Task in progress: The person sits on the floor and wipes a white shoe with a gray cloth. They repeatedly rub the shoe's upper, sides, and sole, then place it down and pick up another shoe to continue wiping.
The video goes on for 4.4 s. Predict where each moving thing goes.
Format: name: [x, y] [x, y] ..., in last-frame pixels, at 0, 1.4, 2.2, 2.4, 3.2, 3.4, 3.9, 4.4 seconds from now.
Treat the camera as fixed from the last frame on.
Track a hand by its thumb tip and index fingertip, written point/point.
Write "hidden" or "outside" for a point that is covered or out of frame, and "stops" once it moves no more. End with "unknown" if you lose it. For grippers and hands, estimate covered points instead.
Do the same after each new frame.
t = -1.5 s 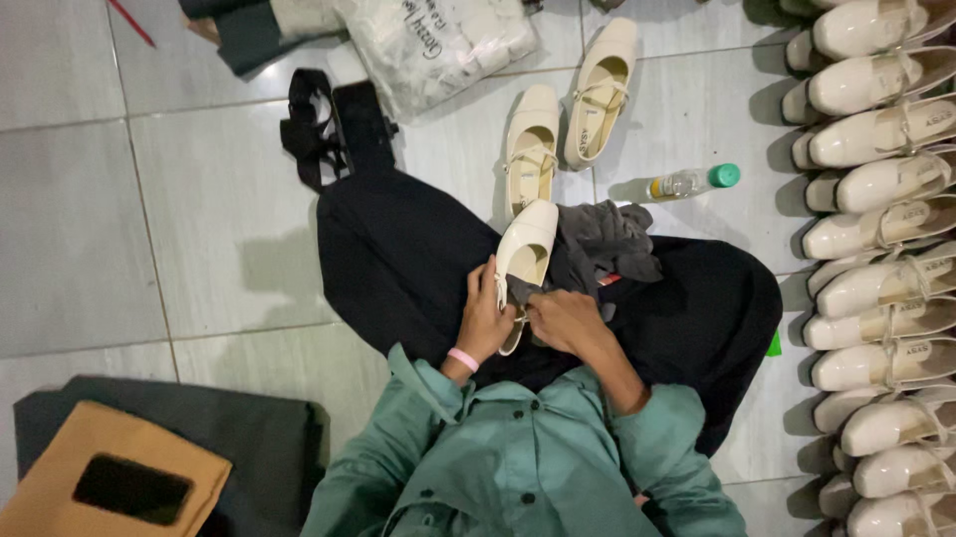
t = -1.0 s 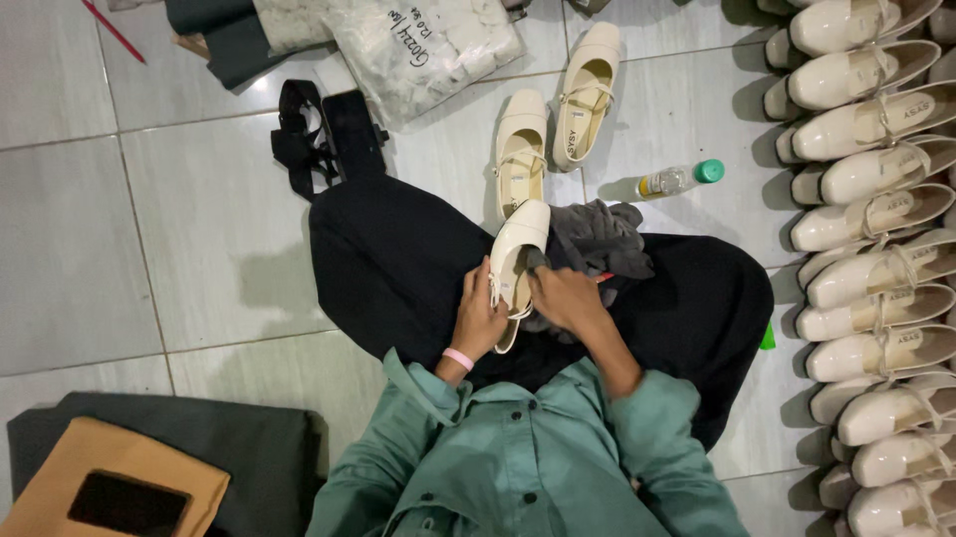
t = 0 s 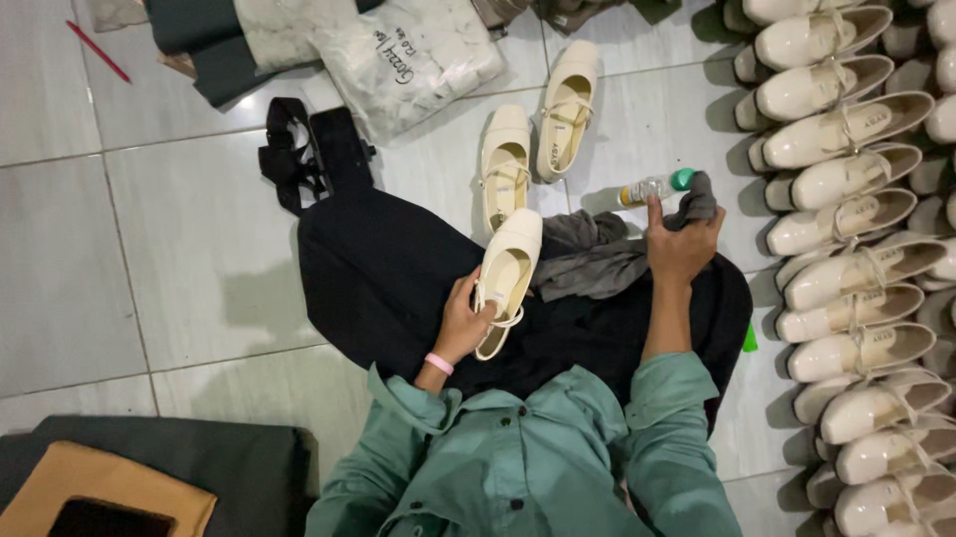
gray cloth: [605, 257] [602, 245] [581, 251] stops
small clear bottle with green cap: [653, 189] [644, 179] [651, 169] stops
left hand: [491, 301]/[483, 266] [497, 299]/[487, 254] stops
right hand: [653, 197]/[699, 186] [656, 174]/[681, 172] [531, 309]/[528, 295] [533, 302]/[539, 302] [546, 286]/[544, 283] [542, 300]/[537, 294] [537, 299]/[536, 295] [530, 295]/[527, 292]

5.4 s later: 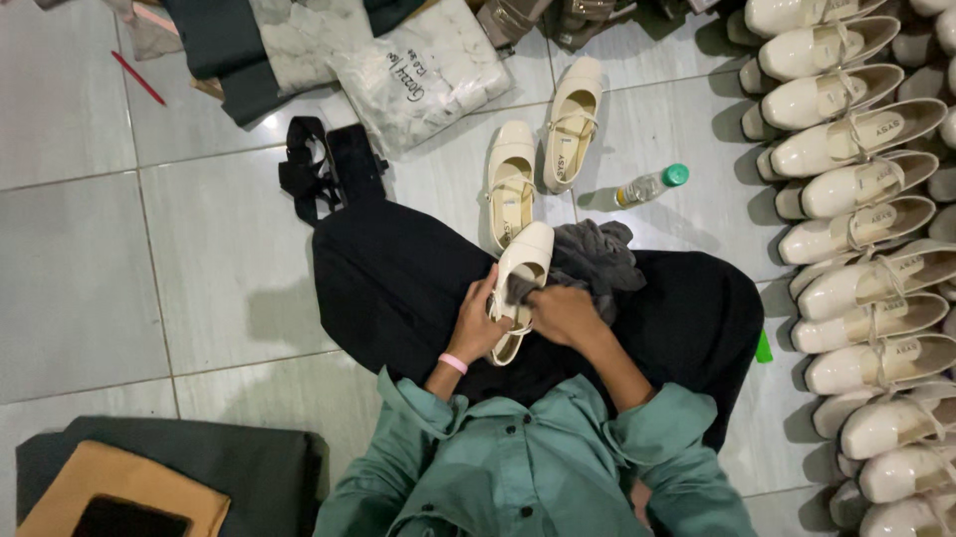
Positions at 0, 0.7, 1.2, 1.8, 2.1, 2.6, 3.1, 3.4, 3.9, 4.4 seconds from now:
white strap shoe: [518, 289] [520, 288] [517, 290] [516, 280] [516, 277] [506, 277] [458, 193] [467, 185] [482, 197] [482, 197]
white strap shoe: [868, 182] [868, 182] [868, 182] [868, 182] [868, 182] [868, 182] [868, 182] [868, 182] [868, 182] [922, 203]
gray cloth: [590, 263] [590, 260] [590, 262] [591, 260] [585, 267] [582, 265] [627, 271] [623, 265] [603, 244] [623, 245]
left hand: [508, 322]/[495, 266] [508, 317]/[495, 263] [502, 308]/[494, 264] [500, 288]/[491, 259] [511, 289]/[491, 257] [497, 284]/[481, 258] [452, 195]/[431, 179] [471, 206]/[437, 181] [858, 234]/[820, 183] [902, 192]/[884, 160]
right hand: [539, 309]/[540, 304] [540, 318]/[545, 315] [526, 319]/[532, 315] [578, 281]/[580, 272] [520, 344]/[539, 340] [544, 323]/[551, 325] [695, 249]/[710, 242] [737, 240]/[761, 240] [723, 224]/[735, 219] [718, 227]/[718, 215]

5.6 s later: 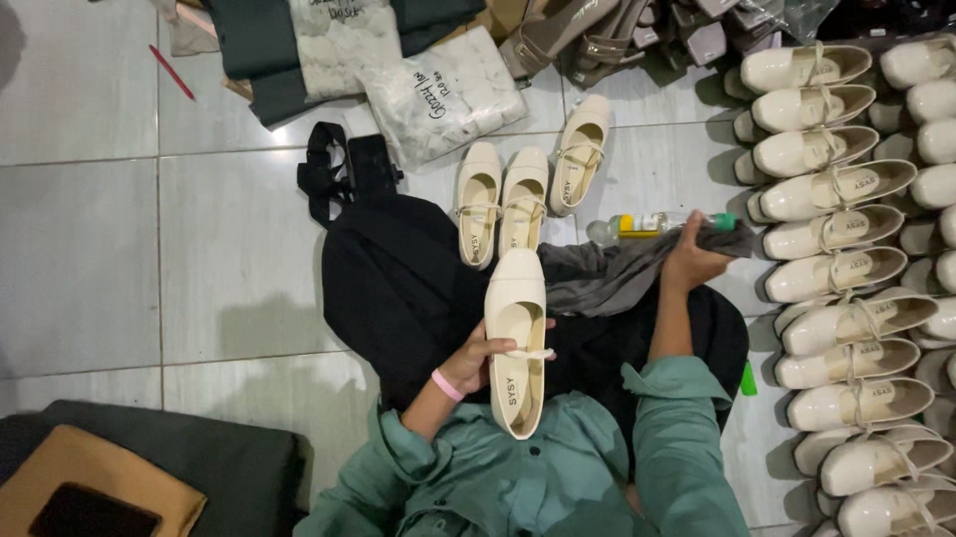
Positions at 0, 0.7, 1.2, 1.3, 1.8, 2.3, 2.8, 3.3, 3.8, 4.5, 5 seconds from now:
white strap shoe: [517, 342] [523, 329] [519, 315] [523, 316] [534, 323] stops
gray cloth: [620, 272] [642, 274] [628, 274] [621, 276] [599, 284] [596, 282] [596, 274] stops
small clear bottle with green cap: [657, 225] [754, 237] [687, 217] [672, 218] stops
left hand: [514, 342]/[536, 303] [509, 344]/[539, 317] [499, 320]/[540, 325] [511, 326]/[539, 313] [529, 330]/[513, 297] [522, 346]/[516, 299] stops
right hand: [696, 210]/[724, 225] [778, 245]/[755, 213] [698, 207]/[716, 216] [679, 212]/[706, 211] [563, 351]/[564, 336] [548, 340]/[556, 340] [548, 326]/[560, 327] [549, 335]/[558, 340] [548, 328]/[553, 323] [546, 330]/[563, 335] [539, 318]/[551, 319]

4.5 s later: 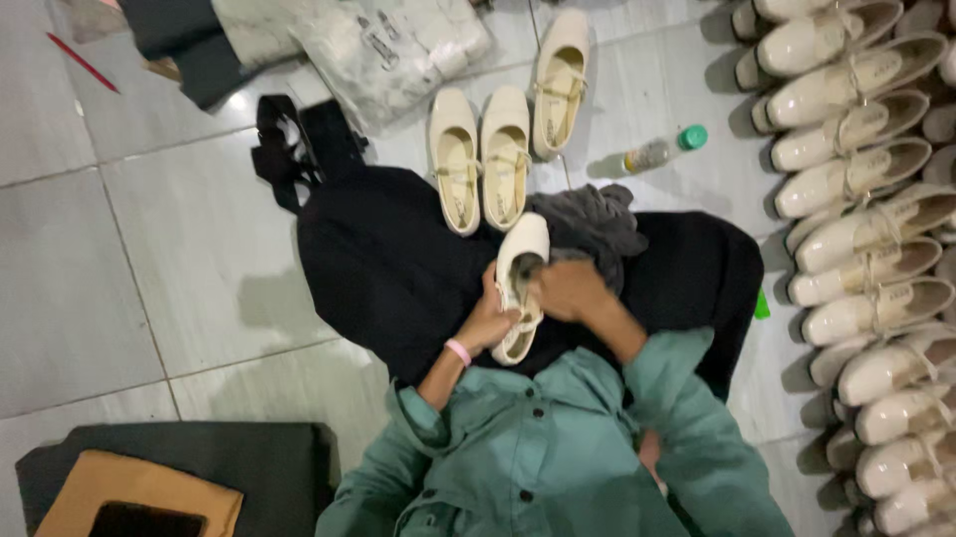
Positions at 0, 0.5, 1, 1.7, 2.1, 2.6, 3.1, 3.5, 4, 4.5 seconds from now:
white strap shoe: [520, 286] [519, 282] [526, 276] [527, 273] [513, 266] [520, 270] stops
gray cloth: [587, 227] [585, 222] [598, 236] [593, 228] [588, 233] [589, 233] [590, 230] [589, 230] [605, 243] [586, 234]
right hand: [538, 291]/[556, 293] [529, 281]/[542, 279] [591, 292]/[583, 287] [547, 292]/[557, 282] [541, 312]/[546, 300] [536, 313]/[542, 310] [533, 306]/[536, 302] [531, 304]/[536, 300] [650, 240]/[636, 249] [530, 306]/[533, 296]

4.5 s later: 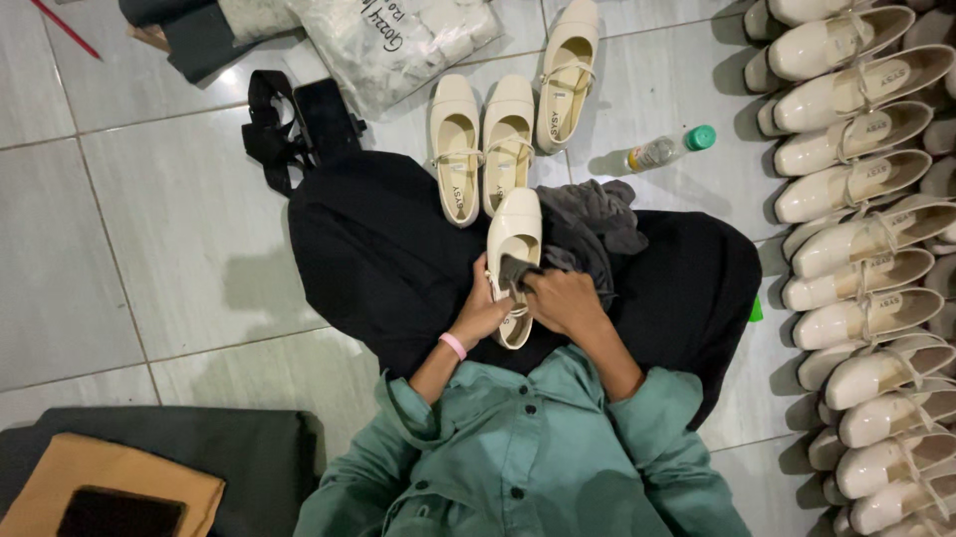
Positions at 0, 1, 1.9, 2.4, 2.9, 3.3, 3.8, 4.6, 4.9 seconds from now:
gray cloth: [587, 228] [587, 224] [593, 220] [603, 232] [590, 235] [597, 239] [635, 262] [641, 286] [649, 273]
left hand: [510, 302]/[495, 251] [508, 303]/[499, 256] [520, 306]/[507, 250] [476, 254]/[496, 235] [512, 278]/[492, 237] [505, 263]/[490, 242] [514, 275]/[492, 247] [535, 287]/[508, 250] [543, 309]/[509, 238]
right hand: [527, 300]/[530, 289] [534, 297]/[536, 291] [540, 294]/[544, 289] [665, 221]/[640, 209] [622, 235]/[612, 222] [639, 249]/[649, 247] [746, 332]/[728, 295] [806, 324]/[784, 302] [827, 309]/[796, 270]

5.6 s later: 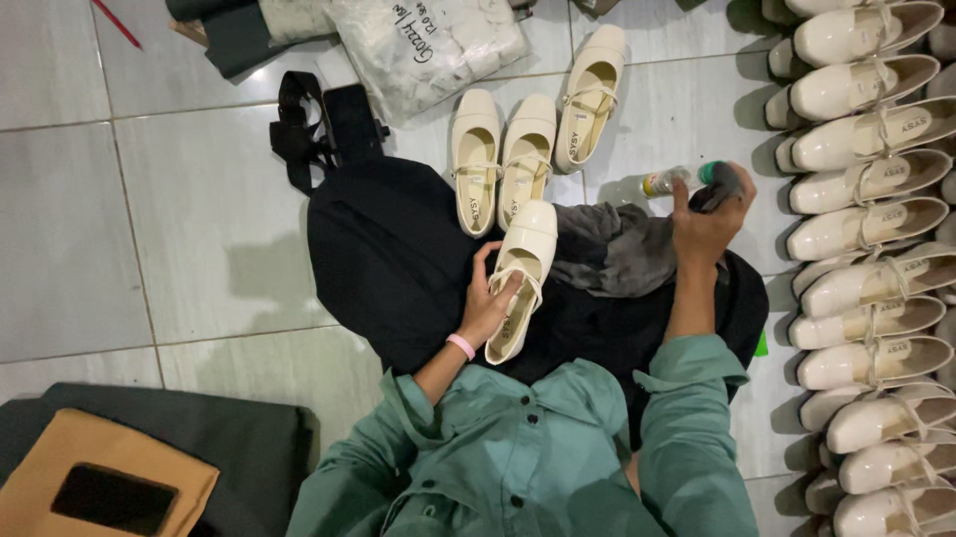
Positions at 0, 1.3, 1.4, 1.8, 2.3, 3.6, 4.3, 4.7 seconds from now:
white strap shoe: [520, 280] [533, 268] [532, 268] [533, 269] [540, 278] stops
gray cloth: [624, 246] [657, 243] [656, 245] [634, 244] [608, 266] [612, 261] stops
small clear bottle with green cap: [680, 179] [791, 190] [771, 183] [685, 178] stops
left hand: [520, 274]/[502, 245] [518, 273]/[510, 237] [523, 278]/[510, 239] [526, 286]/[513, 245] [527, 275]/[528, 261] stops
right hand: [675, 180]/[716, 171] [816, 204]/[786, 184] [810, 203]/[802, 188] [690, 176]/[718, 182] [555, 349]/[565, 338] [540, 331]/[550, 322] [541, 321]/[550, 314] [541, 318]/[554, 314]

